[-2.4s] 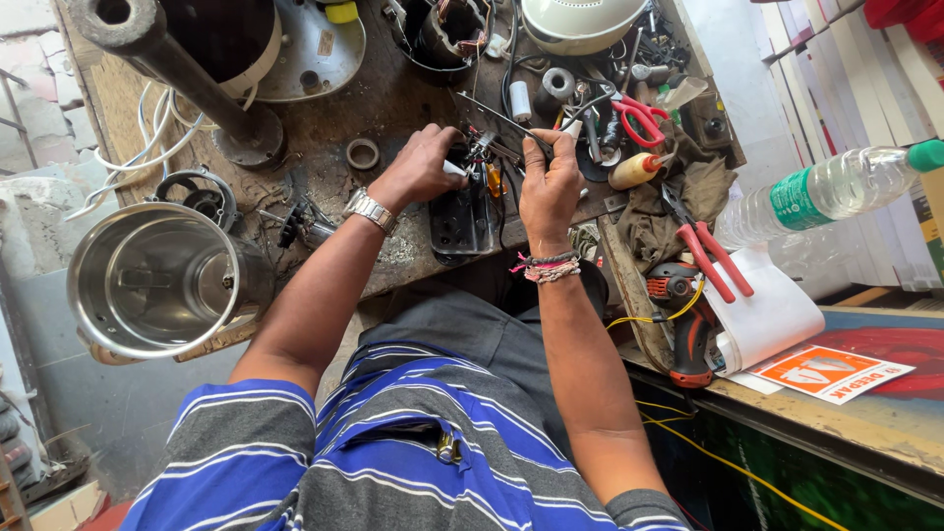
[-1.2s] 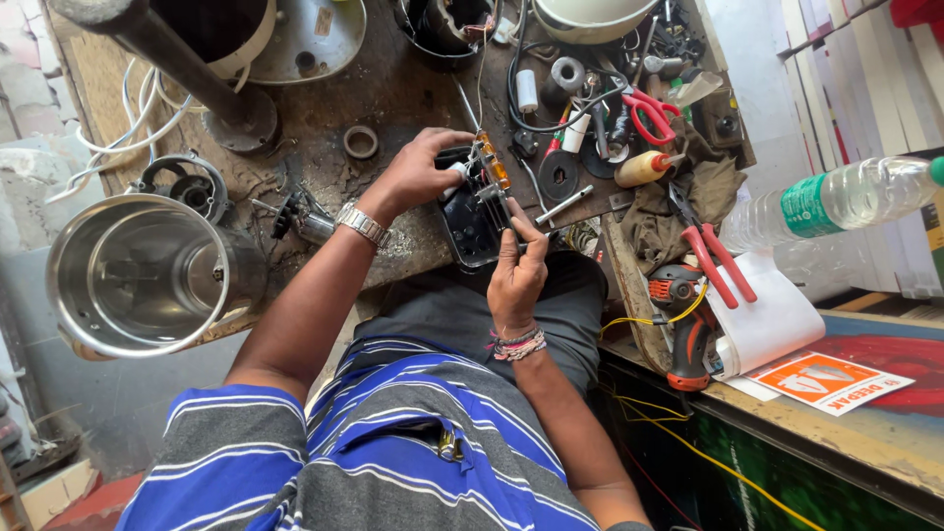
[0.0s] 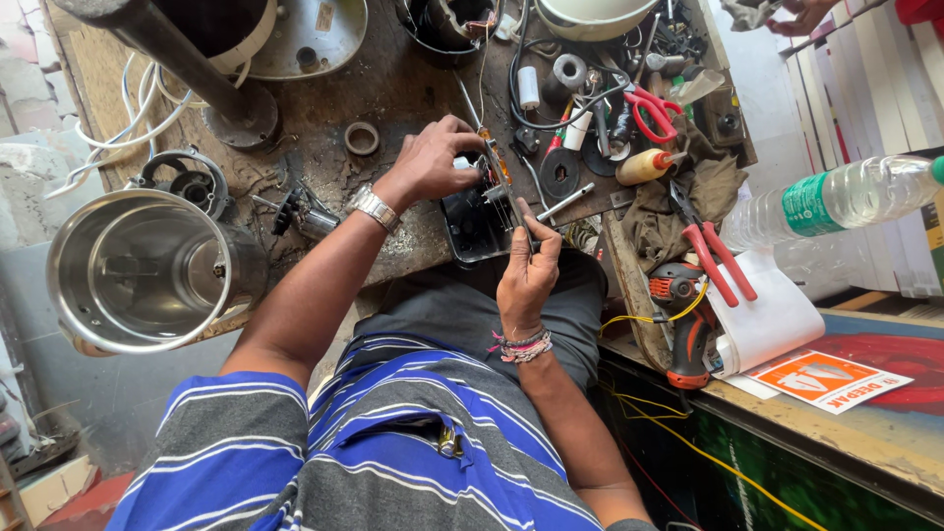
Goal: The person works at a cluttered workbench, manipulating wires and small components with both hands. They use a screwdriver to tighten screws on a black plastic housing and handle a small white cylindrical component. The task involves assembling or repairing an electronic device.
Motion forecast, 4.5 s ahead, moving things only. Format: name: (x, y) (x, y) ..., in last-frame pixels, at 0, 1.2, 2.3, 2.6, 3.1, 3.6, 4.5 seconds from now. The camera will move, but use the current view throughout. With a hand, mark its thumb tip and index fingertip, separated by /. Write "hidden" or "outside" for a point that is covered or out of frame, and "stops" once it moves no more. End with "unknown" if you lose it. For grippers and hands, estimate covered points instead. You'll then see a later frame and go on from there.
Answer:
black plastic housing: (478, 211) (478, 207) (458, 196) (454, 198) (454, 204) (464, 204) (467, 183)
black cover plate: (509, 207) (500, 200) (465, 200) (459, 202) (453, 213) (462, 211) (466, 188)
small white cylindrical capacitor: (463, 165) (459, 189) hidden hidden hidden hidden hidden
left hand: (480, 176)/(486, 151) (458, 172)/(463, 159) (427, 170)/(430, 137) (450, 189)/(429, 166) (447, 189)/(447, 155) (474, 206)/(453, 141) (479, 183)/(448, 125)
right hand: (520, 230)/(523, 221) (507, 225)/(514, 219) (444, 257)/(456, 224) (442, 264)/(450, 226) (499, 230)/(504, 216) (505, 220)/(520, 198) (475, 237)/(498, 232)

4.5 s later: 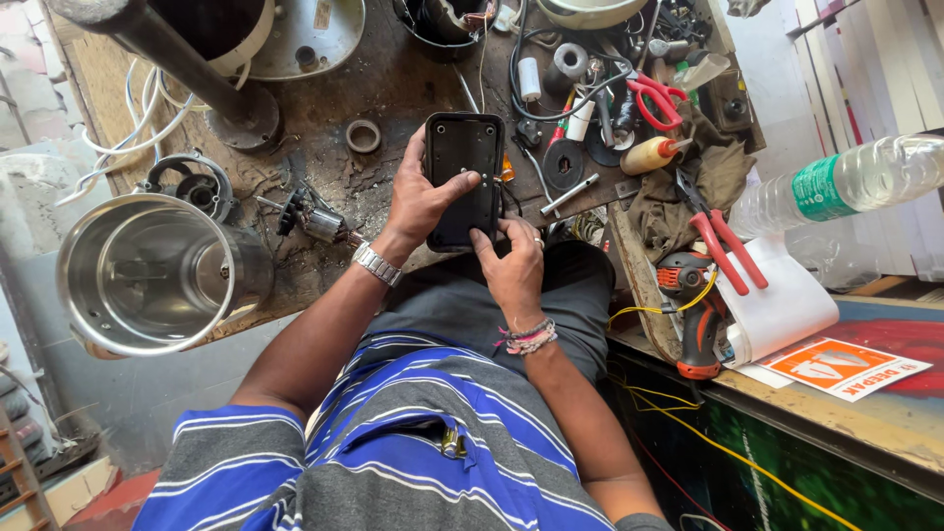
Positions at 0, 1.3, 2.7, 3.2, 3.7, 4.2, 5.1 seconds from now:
black plastic housing: (465, 178) (433, 179) (396, 212) (497, 259) (491, 257) (494, 261) (483, 254)
black cover plate: (463, 184) (433, 184) (397, 219) (502, 286) (496, 284) (498, 288) (490, 281)
left hand: (476, 178)/(443, 121) (430, 193)/(414, 149) (398, 229)/(366, 176) (470, 305)/(476, 236) (463, 304)/(471, 235) (466, 307)/(474, 237) (454, 304)/(462, 233)
right hand: (474, 233)/(497, 227) (522, 232)/(538, 217) (452, 193)/(448, 166) (444, 224)/(439, 202) (451, 181)/(453, 161) (447, 189)/(454, 175) (407, 190)/(404, 184)

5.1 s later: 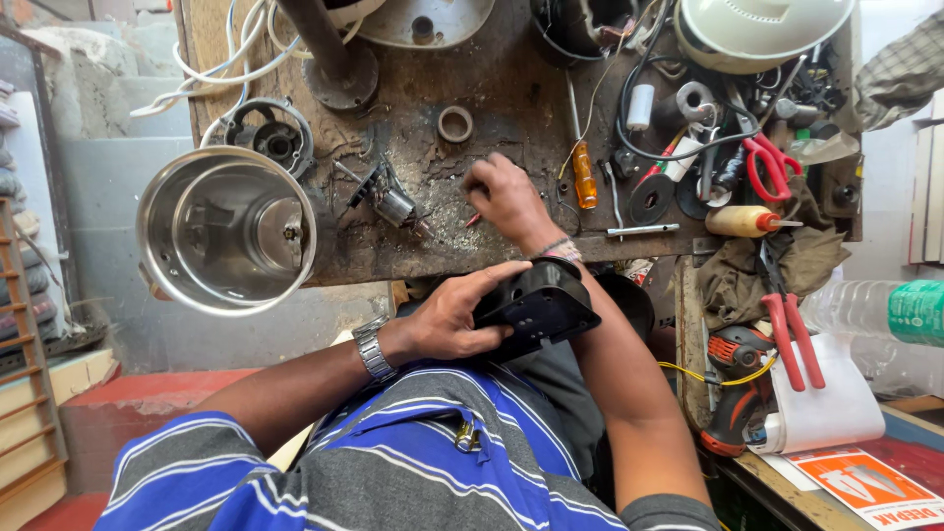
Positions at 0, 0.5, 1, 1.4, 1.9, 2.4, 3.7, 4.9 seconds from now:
black plastic housing: (541, 291) (477, 252) (477, 237) (533, 211) (533, 188) (531, 187) (524, 195) (523, 196)
black cover plate: (541, 320) (472, 265) (477, 245) (533, 216) (532, 192) (530, 192) (523, 199) (523, 201)
black cutting disc: (651, 199) (651, 199) (651, 199) (651, 199) (651, 199) (651, 199) (655, 209) (810, 298)
left hand: (497, 332)/(526, 263) (461, 278)/(451, 213) (478, 254)/(470, 203) (532, 227)/(519, 174) (535, 200)/(522, 159) (532, 198)/(521, 161) (524, 203)/(519, 188) (522, 204)/(519, 186)
right hand: (472, 192)/(471, 186) (570, 234)/(578, 224) (543, 218)/(535, 202) (599, 207)/(608, 190) (549, 249)/(573, 224) (550, 254)/(574, 236) (626, 232)/(662, 219) (789, 324)/(816, 320)

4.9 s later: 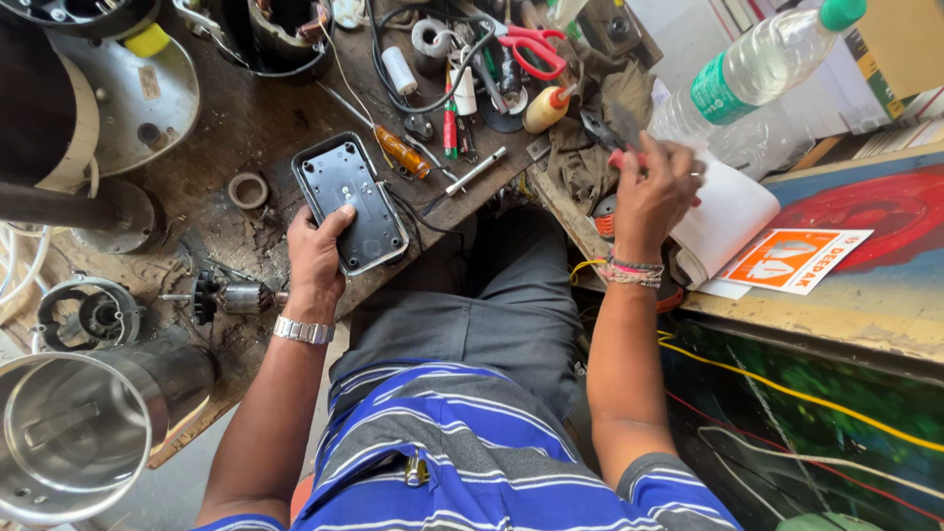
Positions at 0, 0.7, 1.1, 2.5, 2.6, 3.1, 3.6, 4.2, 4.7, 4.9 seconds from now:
black plastic housing: (348, 201) (353, 201) (378, 199) (395, 197) (392, 198) (375, 202) (373, 205) (374, 203) (380, 199) (382, 201)
black cover plate: (351, 205) (355, 205) (381, 203) (399, 203) (395, 202) (376, 206) (374, 210) (376, 206) stops
black cutting disc: (625, 128) (588, 130) stops
left hand: (349, 208)/(342, 194) (351, 207)/(344, 193) (373, 208)/(356, 183) (397, 212)/(361, 173) (391, 211)/(356, 176) (376, 212)/(351, 187) stops
right hand: (628, 160)/(643, 143) (485, 131)/(486, 114) (473, 117)/(480, 115) (418, 175)/(420, 164) (409, 170)/(412, 164) (391, 176)/(390, 159) (382, 175)/(389, 170) (387, 177)/(385, 164) (382, 167)/(401, 170) (392, 166)/(400, 149)

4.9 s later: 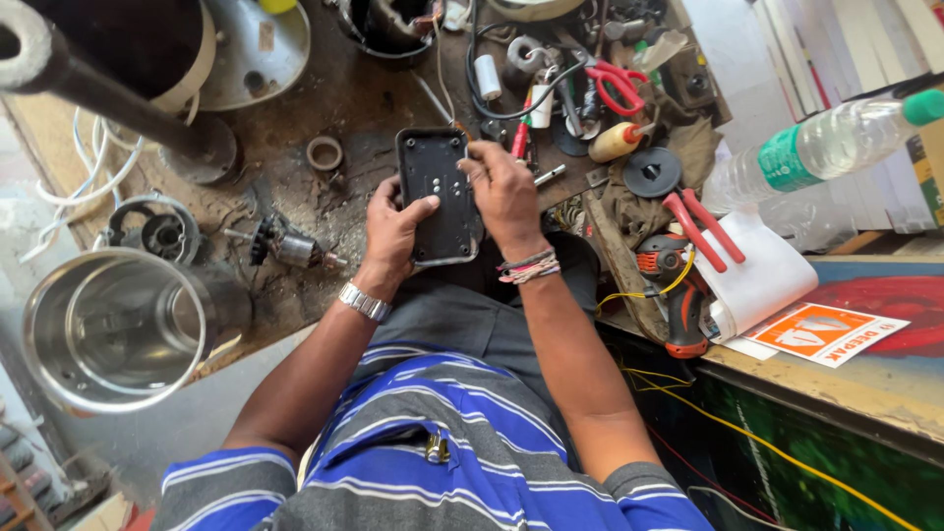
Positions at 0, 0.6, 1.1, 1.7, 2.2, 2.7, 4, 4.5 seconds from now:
orange-handled screwdriver: (456, 127) (456, 127) (456, 127) (456, 135) (483, 105) (502, 130) (454, 116) (468, 88)
right hand: (459, 163)/(470, 150) (497, 148)/(505, 139) (473, 164)/(482, 136) (468, 169)/(483, 146) (509, 136)/(523, 108) (523, 111)/(554, 53) (460, 102)/(477, 28) (460, 92)/(474, 13)

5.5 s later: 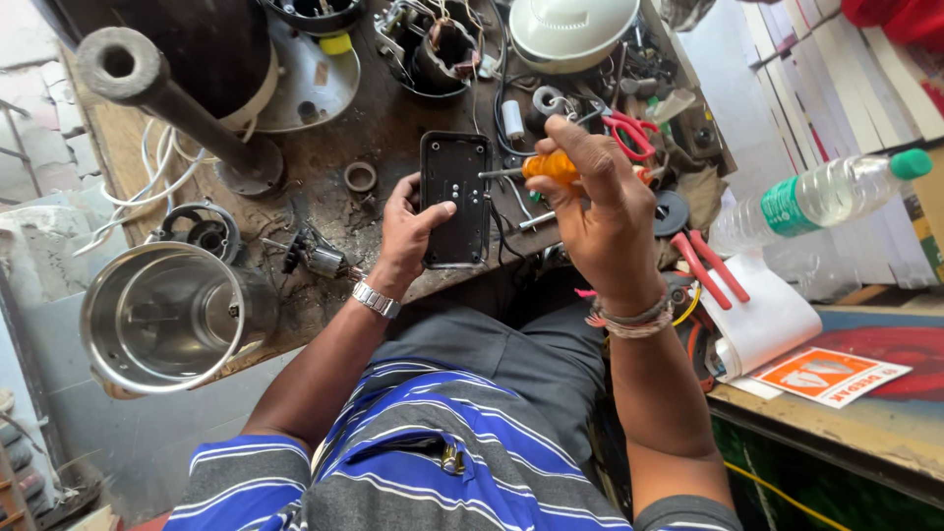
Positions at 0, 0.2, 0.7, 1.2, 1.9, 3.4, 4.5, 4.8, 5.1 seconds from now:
black plastic housing: (454, 198) (455, 195) (460, 193) (457, 197) (444, 215) (492, 212) (473, 221) stops
black cover plate: (454, 202) (456, 200) (461, 197) (459, 201) (444, 218) (492, 217) (472, 225) stops
orange-handled screwdriver: (531, 170) (535, 170) (543, 170) (536, 174) (633, 161) (448, 181) stops
white cylindrical capacitor with leads: (562, 145) (562, 145) (562, 145) (562, 145) (562, 145) (562, 145) (591, 125) (579, 175) (616, 245)
left hand: (451, 206)/(438, 175) (453, 204)/(438, 172) (457, 202)/(441, 168) (454, 205)/(440, 172) (440, 220)/(430, 199) (487, 218)/(479, 198) (467, 222)/(462, 209) stops
right hand: (525, 183)/(554, 122) (531, 189)/(560, 131) (522, 174)/(573, 109) (537, 190)/(572, 143) (638, 157)/(670, 131) (567, 185)/(570, 178) (586, 138)/(581, 156) (578, 190)/(572, 203) (620, 266)/(619, 264)

